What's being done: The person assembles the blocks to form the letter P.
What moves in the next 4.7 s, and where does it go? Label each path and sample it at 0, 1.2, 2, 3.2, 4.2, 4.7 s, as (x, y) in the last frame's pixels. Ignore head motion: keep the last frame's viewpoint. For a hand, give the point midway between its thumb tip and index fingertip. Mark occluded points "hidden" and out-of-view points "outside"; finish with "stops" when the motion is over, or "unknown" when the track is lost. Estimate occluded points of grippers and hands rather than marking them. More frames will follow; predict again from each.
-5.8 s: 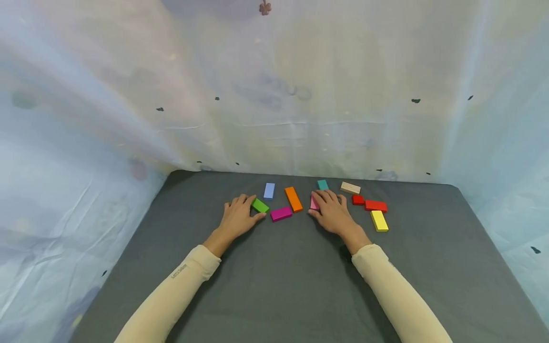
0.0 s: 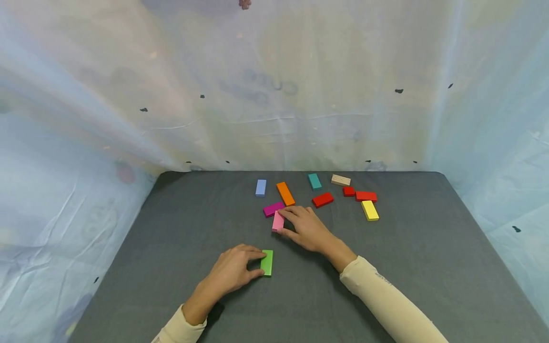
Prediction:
light pink block: (278, 222) (268, 238) stops
left hand: (261, 266) (262, 266) (263, 255) stops
right hand: (274, 222) (264, 239) (268, 236) (266, 209) (264, 209) (265, 213)

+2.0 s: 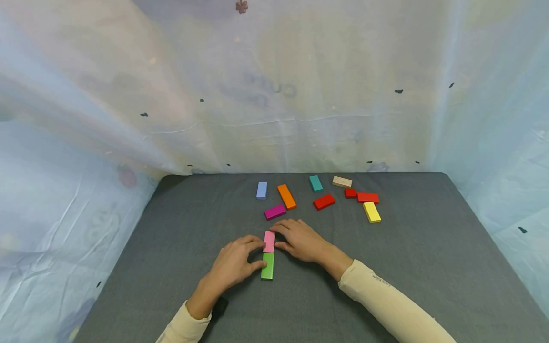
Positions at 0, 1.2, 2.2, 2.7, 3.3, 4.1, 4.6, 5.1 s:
magenta block: (274, 212) (270, 211) (269, 211) (270, 216) (271, 223) stops
right hand: (268, 239) (267, 211) (265, 211) (266, 216) (266, 223) stops

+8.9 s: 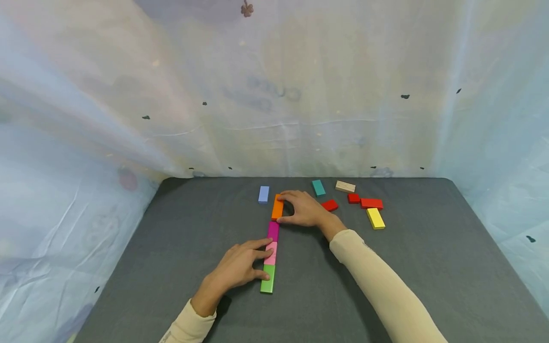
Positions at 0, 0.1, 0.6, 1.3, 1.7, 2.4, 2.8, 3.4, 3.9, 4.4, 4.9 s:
right hand: (273, 210) (273, 210) (272, 211) (271, 211) (271, 213) (270, 215) (270, 215) (270, 215) (270, 215) (269, 210) (264, 200)

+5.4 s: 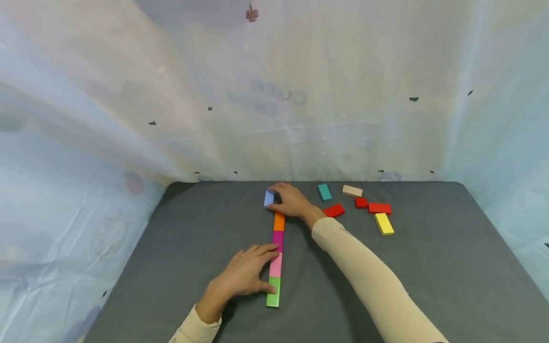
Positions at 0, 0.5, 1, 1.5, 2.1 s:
light blue block: (269, 198) (269, 198) (269, 197) (270, 194) (280, 192)
right hand: (265, 198) (265, 200) (265, 198) (266, 195) (276, 192)

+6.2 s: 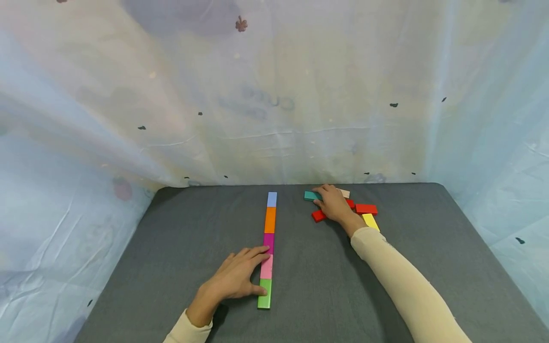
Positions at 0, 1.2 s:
teal block: (312, 195) (300, 196)
right hand: (310, 196) (299, 195)

